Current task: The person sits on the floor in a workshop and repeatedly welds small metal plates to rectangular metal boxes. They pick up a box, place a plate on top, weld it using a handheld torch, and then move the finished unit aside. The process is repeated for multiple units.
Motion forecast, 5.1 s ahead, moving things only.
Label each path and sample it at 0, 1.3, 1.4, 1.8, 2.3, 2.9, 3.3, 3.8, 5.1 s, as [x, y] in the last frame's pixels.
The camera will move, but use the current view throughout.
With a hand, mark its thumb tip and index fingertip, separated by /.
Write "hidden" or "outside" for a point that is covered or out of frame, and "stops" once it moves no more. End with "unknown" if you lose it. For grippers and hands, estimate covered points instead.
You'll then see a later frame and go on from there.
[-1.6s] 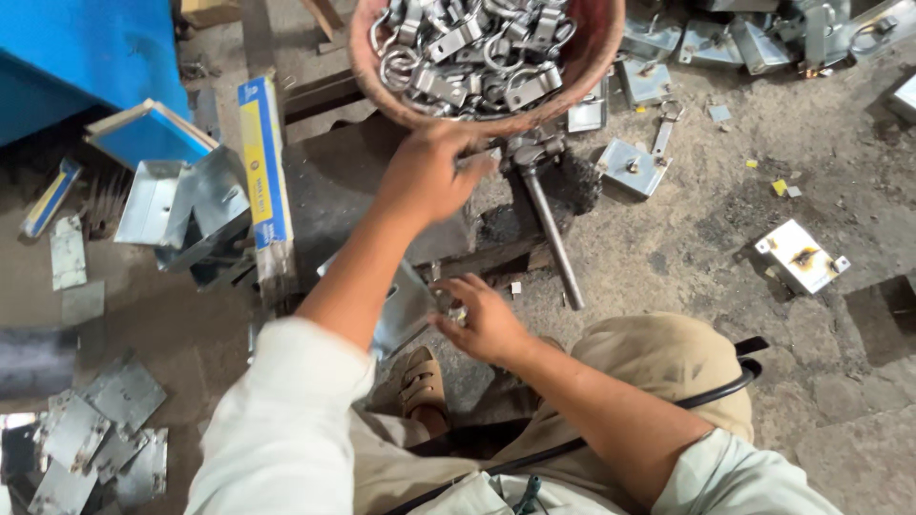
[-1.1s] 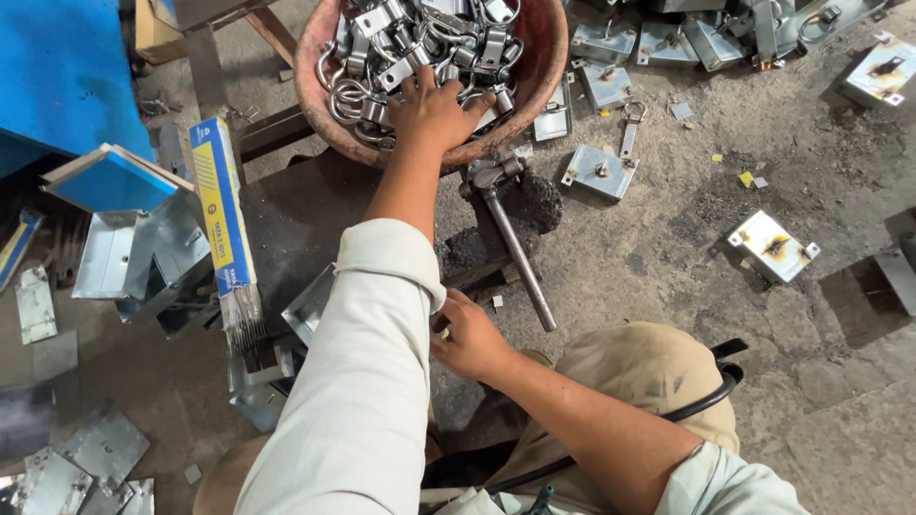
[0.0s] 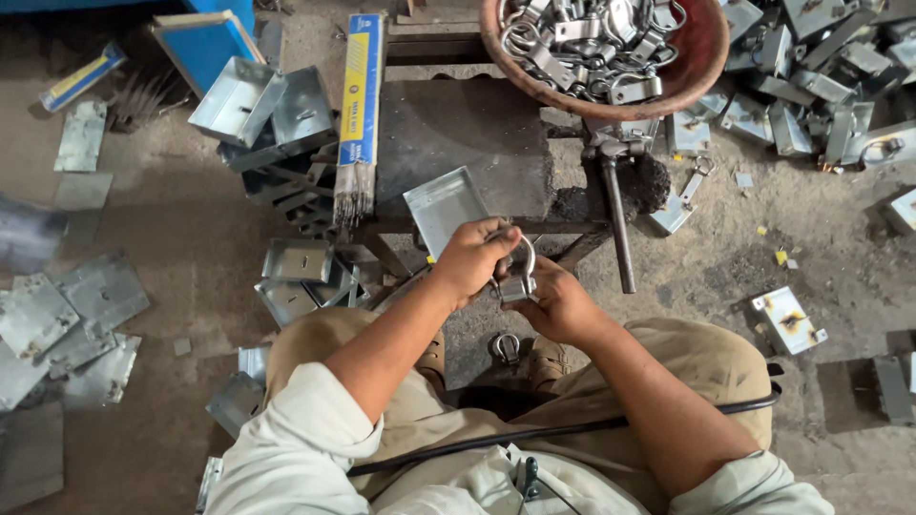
rectangular metal box: [447, 212] [482, 239] [481, 236] [486, 232] [488, 224] [488, 224] [492, 228] [477, 238] [476, 168]
steel shackle with bracket: [517, 272] [483, 204] [483, 200] [484, 206] [484, 198] [482, 197] [486, 202] [486, 212] hidden
metal-handled hammer: [615, 205] [850, 321] [775, 286] [587, 198] [529, 247] [532, 266] [527, 252] [600, 218] [648, 206]
left hand: [520, 231]/[521, 239] [478, 180]/[477, 176] [479, 180]/[479, 176] [481, 179]/[477, 170] [470, 179]/[464, 171] [467, 178]/[461, 173] [471, 182]/[462, 175] [479, 192]/[479, 175] [487, 213]/[477, 193]
right hand: [505, 308]/[503, 292] [776, 277]/[782, 273] [712, 278]/[722, 263] [609, 281]/[623, 257] [564, 306]/[574, 284] [570, 307]/[577, 288] [571, 303]/[573, 293] [619, 279]/[638, 253] [656, 256]/[663, 225]

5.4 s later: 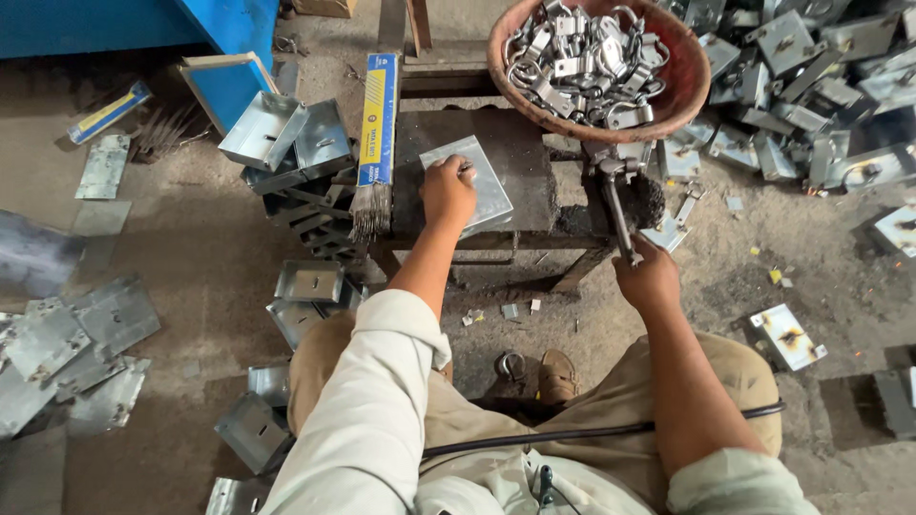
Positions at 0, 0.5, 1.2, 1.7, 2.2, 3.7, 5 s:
black welding electrode holder: hidden [774, 381] [823, 201] [601, 222] [544, 237] [526, 243] [538, 233]
right hand: [617, 260]/[634, 235] [761, 363]/[766, 374] [846, 220]/[819, 205] [571, 243]/[593, 226] [509, 267]/[547, 236] [491, 274]/[534, 231] [499, 260]/[543, 220]

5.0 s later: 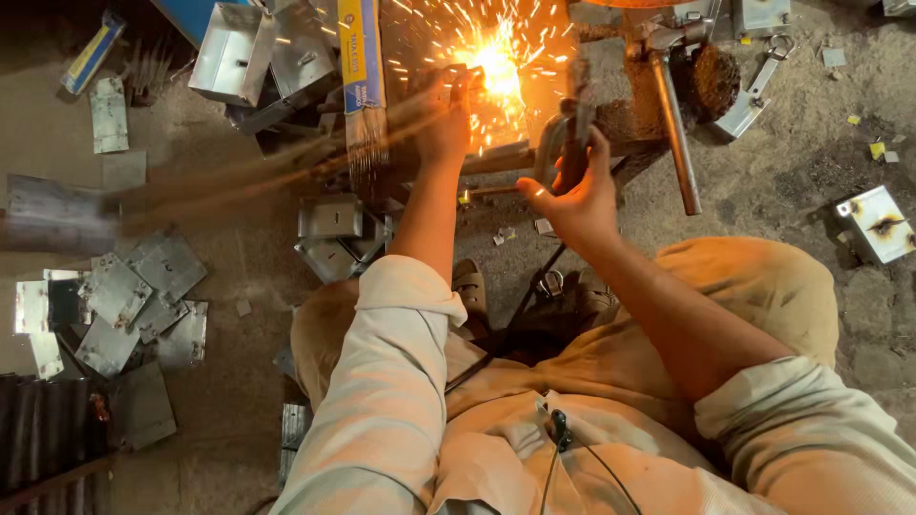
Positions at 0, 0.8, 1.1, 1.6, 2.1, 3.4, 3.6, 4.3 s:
rectangular metal box: [490, 94] [465, 98] [466, 97] [485, 98] [489, 68] [513, 99] stops
steel shackle with bracket: hidden hidden hidden [478, 120] [488, 88] hidden hidden hidden
black welding electrode holder: [570, 143] [637, 112] [653, 116] [754, 83] [738, 100] [615, 143] stops
left hand: [472, 74]/[467, 71] [484, 124]/[430, 111] [523, 145]/[439, 118] [424, 167]/[505, 139] [453, 129]/[476, 101] [451, 165]/[441, 76] stops
right hand: [521, 184]/[576, 124] [611, 172]/[668, 104] [629, 171]/[689, 105] [726, 133]/[760, 64] [720, 134]/[751, 81] [599, 173]/[621, 134] stops

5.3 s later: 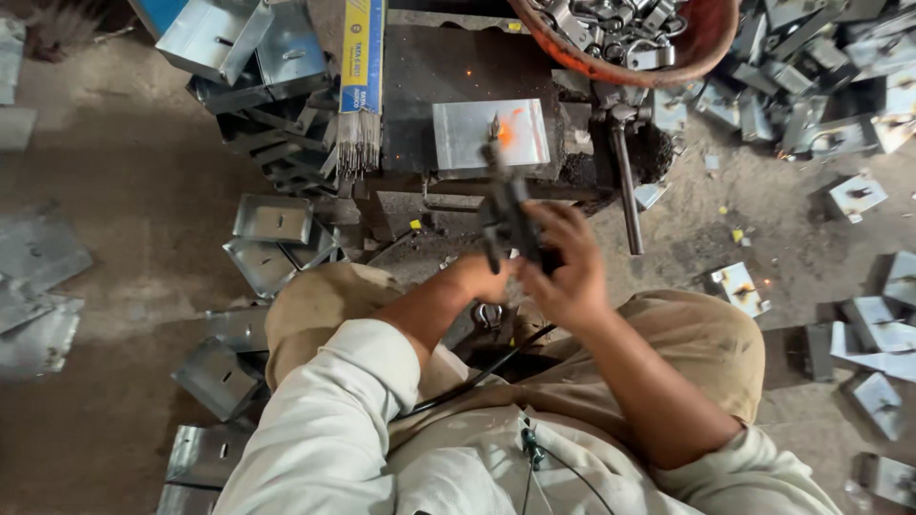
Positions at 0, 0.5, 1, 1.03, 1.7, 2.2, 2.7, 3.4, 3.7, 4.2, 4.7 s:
rectangular metal box: [491, 136] [491, 136] [491, 136] [491, 136] [491, 136] [491, 136] [491, 136] [491, 136] [500, 146] [527, 144] outside
black welding electrode holder: [511, 212] [485, 204] [493, 198] [493, 198] [495, 204] [492, 199] [496, 195] [729, 150] [810, 307] [710, 403] [692, 405]
left hand: [515, 300]/[527, 266] [530, 289]/[540, 265] [531, 282]/[537, 268] [531, 282]/[536, 268] [534, 286]/[543, 270] [531, 285]/[536, 272] [527, 290]/[531, 273] [531, 267]/[533, 231] [467, 192]/[453, 107] [484, 180]/[516, 100] [912, 351]/outside
right hand: [528, 259]/[534, 203] [489, 246]/[484, 207] [489, 241]/[492, 200] [489, 241]/[493, 201] [495, 241]/[496, 201] [496, 246]/[492, 209] [499, 240]/[497, 202] [732, 192]/[722, 152] [866, 312]/[802, 298] [732, 397]/[690, 398] [723, 396]/[709, 420]

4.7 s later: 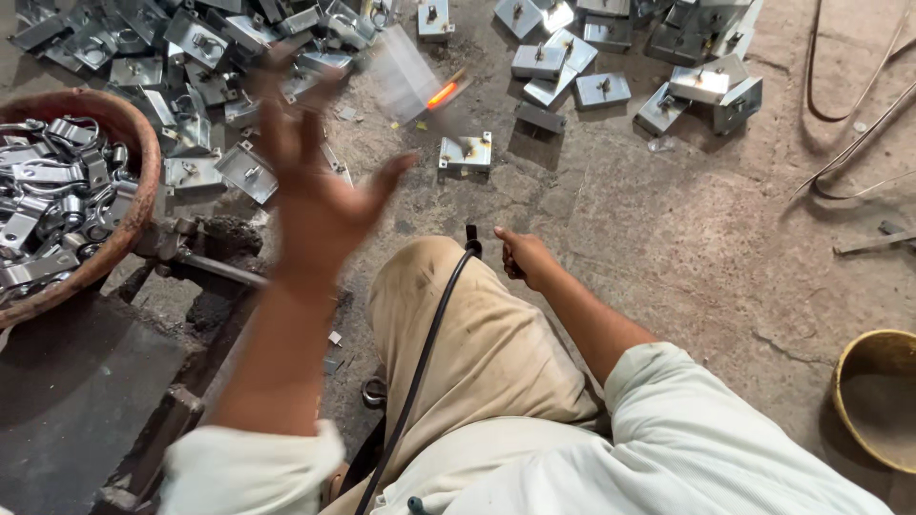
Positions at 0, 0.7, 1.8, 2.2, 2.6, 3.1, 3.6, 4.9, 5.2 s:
rectangular metal box: [418, 83] [620, 161] hidden hidden hidden hidden hidden hidden hidden
metal-handled hammer: [208, 263] [208, 263] [212, 239] [179, 280] [219, 259] [219, 259] [219, 259] [178, 272] [165, 283]
black welding electrode holder: [501, 253] hidden hidden hidden [449, 214] [449, 214] [449, 214] hidden hidden
rectangular metal box: hidden hidden outside outside [103, 457] [120, 438] [168, 419] [103, 488] [102, 489]
left hand: [407, 172]/[336, 85] outside outside outside [215, 406]/[196, 401] outside [23, 300]/outside [12, 476]/[16, 488] [24, 468]/[24, 473]
right hand: [500, 227]/[514, 251] [436, 188]/[442, 206] [259, 264]/[280, 277] [185, 322]/[197, 330] [213, 359]/[228, 360] [184, 416]/[168, 393] [183, 399]/[179, 376] [239, 293]/[219, 260] [232, 305]/[222, 279]

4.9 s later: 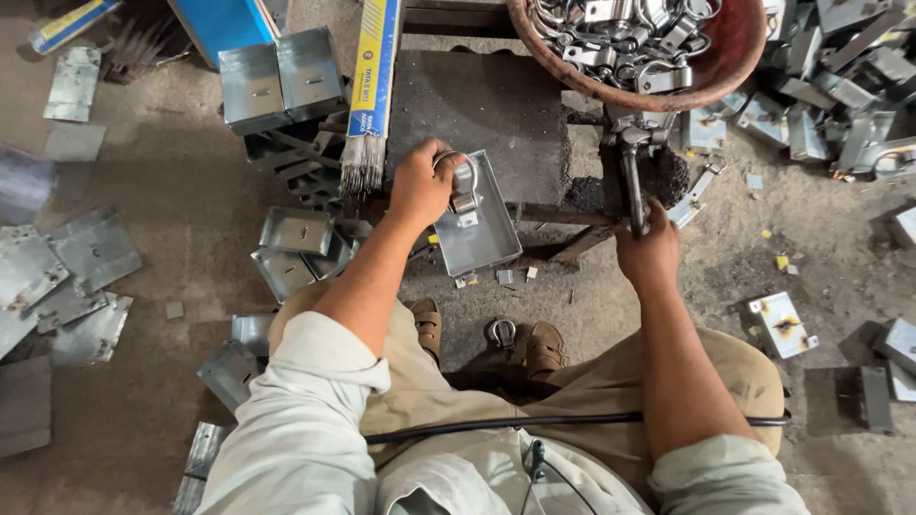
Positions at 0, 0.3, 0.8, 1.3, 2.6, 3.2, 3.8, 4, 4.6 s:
metal-handled hammer: [633, 175] [630, 174] [629, 189] [626, 211] [636, 197] [632, 214] stops
black welding electrode holder: hidden hidden hidden hidden hidden hidden [798, 212] [626, 214] [561, 218]
rectangular metal box: [477, 217] [478, 217] [485, 215] [485, 209] [490, 165] [482, 158] stops
steel shackle with bracket: [461, 187] [474, 186] [481, 183] [475, 183] hidden hidden hidden hidden hidden
left hand: [463, 151]/[452, 156] [470, 155]/[464, 156] [475, 152]/[467, 159] [472, 154]/[466, 152] [490, 203]/[481, 187] [479, 143]/[478, 131] [474, 140]/[471, 134] stops
right hand: [623, 226]/[649, 198] [622, 230]/[637, 210] [743, 279]/[753, 253] [613, 293]/[621, 282] [631, 249]/[648, 218] [747, 386]/[739, 377] [817, 226]/[784, 214] [618, 228]/[642, 200] [527, 247]/[562, 203]

